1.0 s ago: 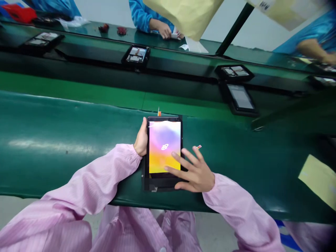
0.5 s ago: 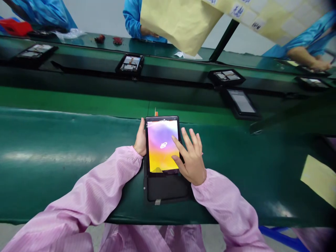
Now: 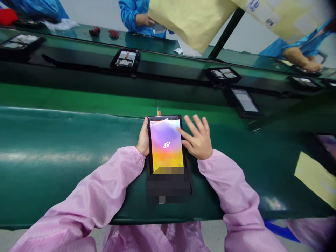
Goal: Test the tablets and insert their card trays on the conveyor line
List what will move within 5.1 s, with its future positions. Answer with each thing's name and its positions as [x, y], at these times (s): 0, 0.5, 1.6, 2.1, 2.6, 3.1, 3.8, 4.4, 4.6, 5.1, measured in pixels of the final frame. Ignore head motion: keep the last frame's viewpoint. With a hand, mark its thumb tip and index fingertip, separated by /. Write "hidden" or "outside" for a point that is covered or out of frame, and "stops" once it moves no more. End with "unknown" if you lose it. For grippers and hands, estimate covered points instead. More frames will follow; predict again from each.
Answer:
black tablet with lit colorful screen: [166, 146] [163, 141] [164, 139] [164, 138] [164, 139] [166, 143] [166, 150] [169, 160] [169, 165] [165, 180]
left hand: [147, 117]/[167, 121] [137, 120]/[157, 118] [139, 119]/[158, 119] [138, 119]/[157, 119] [139, 119]/[157, 119] [144, 117]/[161, 120] [148, 117]/[168, 125] [147, 124]/[162, 129] [149, 128]/[165, 135] [149, 155]/[169, 153]
right hand: [181, 144]/[174, 133] [184, 152]/[190, 136] [145, 154]/[163, 135] [136, 163]/[157, 140] [146, 160]/[157, 143] [198, 138]/[188, 137] [190, 120]/[185, 119] [169, 124]/[173, 124] [172, 131]/[175, 134] [178, 161]/[177, 169]

